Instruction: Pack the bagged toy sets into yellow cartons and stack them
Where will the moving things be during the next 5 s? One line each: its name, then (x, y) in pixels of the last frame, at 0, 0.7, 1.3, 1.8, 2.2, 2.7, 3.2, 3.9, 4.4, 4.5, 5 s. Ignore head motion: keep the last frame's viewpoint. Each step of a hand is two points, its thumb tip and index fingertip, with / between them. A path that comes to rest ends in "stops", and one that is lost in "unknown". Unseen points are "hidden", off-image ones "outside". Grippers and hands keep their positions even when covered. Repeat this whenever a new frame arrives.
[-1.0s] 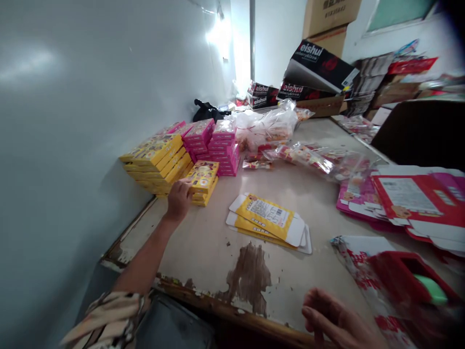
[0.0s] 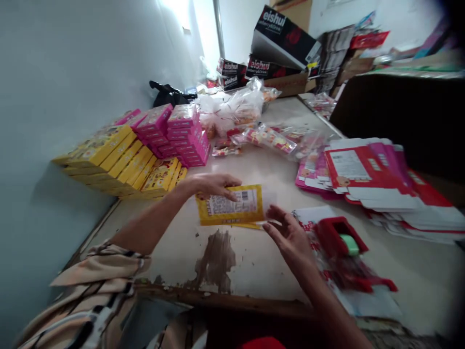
yellow toy carton: (231, 205) (262, 274) (242, 240) (261, 307) (251, 312) (245, 295) (246, 284) (250, 262) (274, 298) (278, 301) (292, 327)
right hand: (265, 224)/(270, 209) (257, 293)/(249, 274) (259, 253)/(283, 230) (270, 265)/(271, 231) (266, 253)/(258, 243) (260, 237)/(257, 230) (258, 236)/(262, 238) (390, 262)/(385, 247) (375, 272)/(378, 277) (393, 286)/(396, 294) (397, 304)/(401, 314)

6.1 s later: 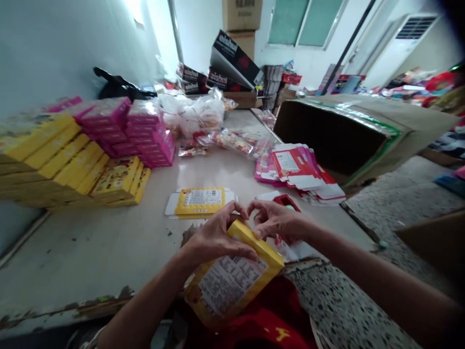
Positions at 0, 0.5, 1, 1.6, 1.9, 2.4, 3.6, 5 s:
yellow toy carton: (232, 274) (144, 239) (146, 232) (125, 212) (144, 216) (180, 221) (201, 217) (222, 243)
bagged toy food set: (193, 151) (193, 151) (190, 151) (185, 164) (192, 209) (222, 222) (207, 202) (218, 213)
left hand: (258, 256)/(243, 221) (113, 262)/(113, 259) (170, 236)/(161, 205) (142, 231)/(116, 195) (162, 235)/(137, 193) (172, 242)/(189, 198) (205, 228)/(207, 200) (208, 225)/(207, 227)
right hand: (248, 236)/(245, 221) (204, 172)/(202, 167) (186, 155)/(191, 154) (170, 152)/(172, 145) (178, 195)/(168, 180) (197, 205)/(197, 193) (231, 203)/(231, 192) (236, 219)/(237, 225)

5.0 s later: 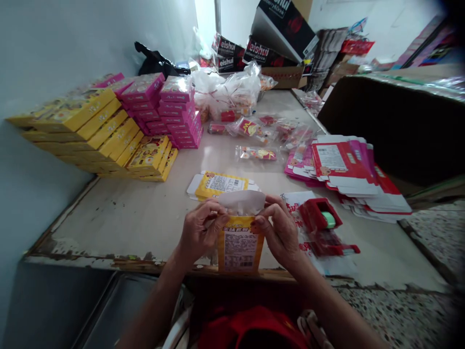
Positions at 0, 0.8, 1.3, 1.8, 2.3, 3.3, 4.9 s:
yellow toy carton: (240, 240) (241, 252) (242, 254) (242, 252) (245, 254) (283, 290) (312, 324)
left hand: (227, 217)/(226, 219) (238, 225)/(233, 220) (239, 225)/(234, 220) (240, 220)/(236, 217) (242, 247)/(233, 227) (279, 249)/(280, 248) outside/(326, 288)
right hand: (259, 217)/(260, 225) (253, 227)/(250, 218) (255, 225)/(251, 218) (260, 233)/(255, 218) (261, 237)/(255, 226) (345, 238)/(343, 242) (330, 296)/(333, 273)

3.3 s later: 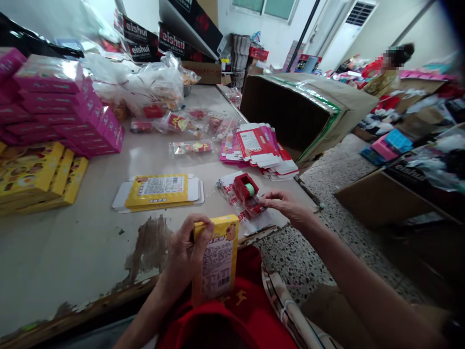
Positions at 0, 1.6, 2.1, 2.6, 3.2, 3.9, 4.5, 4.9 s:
yellow toy carton: (216, 259) (238, 279) outside outside (12, 162) stops
yellow toy carton: (158, 189) (158, 189) (158, 189) (158, 189) (159, 183) (192, 224) (177, 227) (192, 206)
left hand: (210, 227)/(212, 226) (257, 275)/(246, 240) outside/(7, 208) outside (169, 183)/(164, 173) (195, 226)/(188, 230) (195, 214)/(187, 211) (185, 185)/(183, 188)
right hand: (256, 199)/(259, 203) (253, 245)/(251, 227) unknown

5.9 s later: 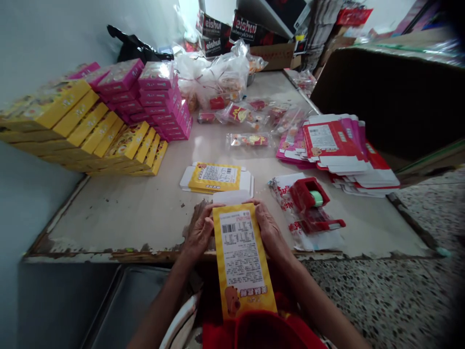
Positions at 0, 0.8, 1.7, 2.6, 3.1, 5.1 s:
yellow toy carton: (241, 259) (237, 246) (252, 255) (269, 258) (265, 273) (171, 189)
bagged toy food set: (248, 140) (248, 140) (248, 140) (248, 140) (248, 140) (198, 122)
left hand: (214, 217)/(223, 207) (232, 205)/(229, 207) (245, 221)/(244, 218) (291, 213)/(284, 214) (311, 220)/(301, 229) (187, 211)/(170, 168)
right hand: (255, 203)/(246, 205) (246, 203)/(248, 205) (341, 210)/(338, 204) (335, 232)/(332, 240) (323, 244)/(333, 252) (191, 138)/(207, 131)

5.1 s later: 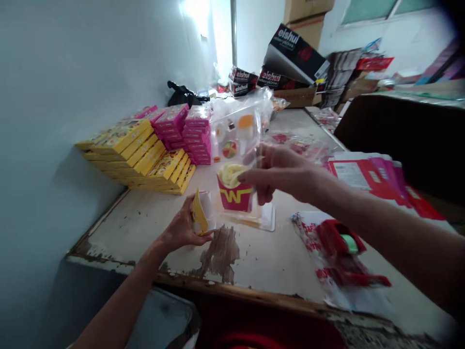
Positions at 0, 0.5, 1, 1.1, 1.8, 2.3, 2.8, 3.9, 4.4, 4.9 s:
yellow toy carton: (203, 213) (215, 217) (228, 221) (224, 221) (246, 247) (246, 262) (247, 270) (245, 257) (288, 309) (301, 325)
bagged toy food set: (235, 160) (242, 190) (232, 215) (226, 216) (246, 227) hidden hidden hidden hidden hidden
right hand: (236, 178)/(247, 173) (240, 230)/(249, 218) (239, 226)/(233, 239) (254, 216)/(234, 217) (264, 238)/(258, 239) (267, 250)/(261, 232) (257, 250)/(251, 241) (354, 250)/(357, 205) (370, 267)/(368, 271) (380, 296)/(381, 309)

